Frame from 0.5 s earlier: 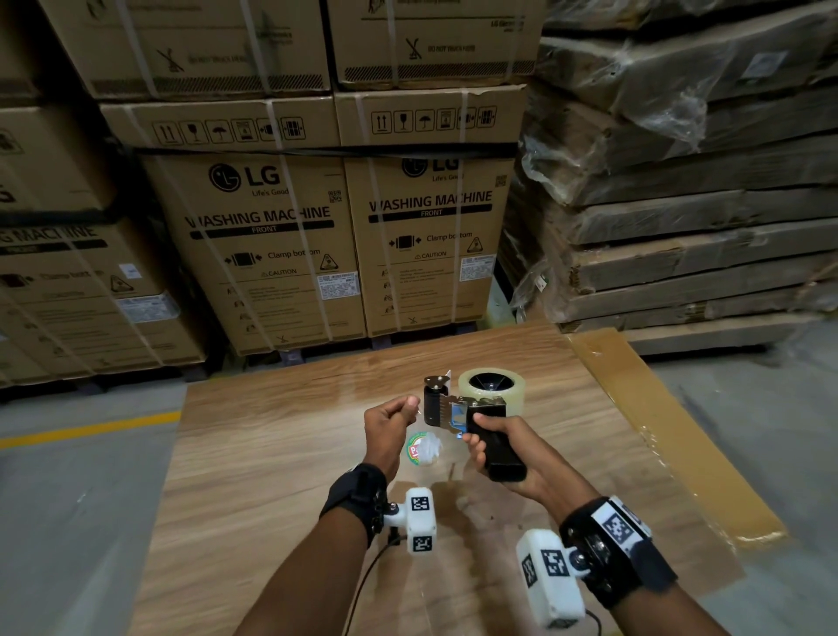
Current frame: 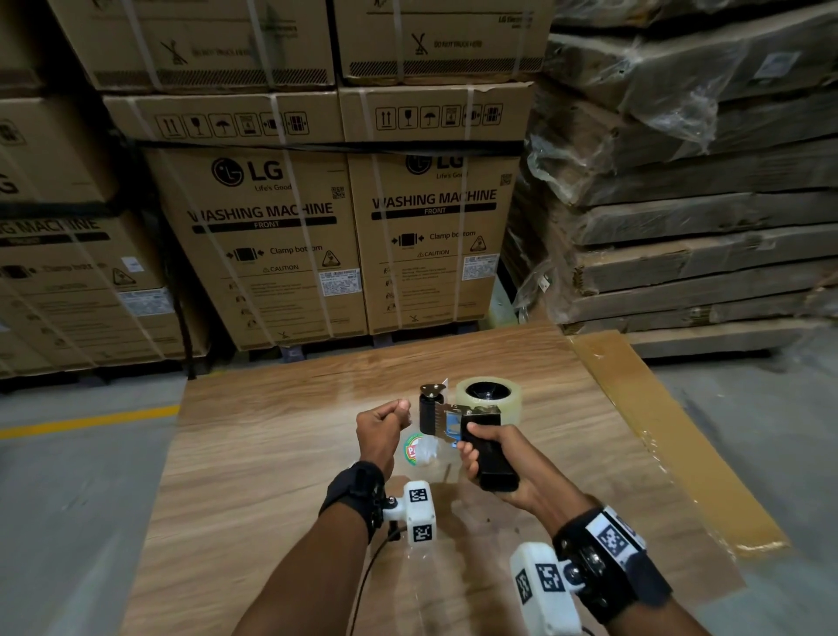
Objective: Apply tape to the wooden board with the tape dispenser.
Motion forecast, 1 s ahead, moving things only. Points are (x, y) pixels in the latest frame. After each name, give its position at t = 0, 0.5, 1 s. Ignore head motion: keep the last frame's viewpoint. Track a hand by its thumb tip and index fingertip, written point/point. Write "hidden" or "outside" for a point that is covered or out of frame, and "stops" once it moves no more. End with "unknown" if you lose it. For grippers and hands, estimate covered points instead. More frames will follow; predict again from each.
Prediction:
left hand: (406, 406)/(411, 408) (382, 402)/(387, 400) (377, 419)/(383, 420)
right hand: (464, 431)/(459, 444) (478, 424)/(474, 438) (462, 448)/(463, 446)

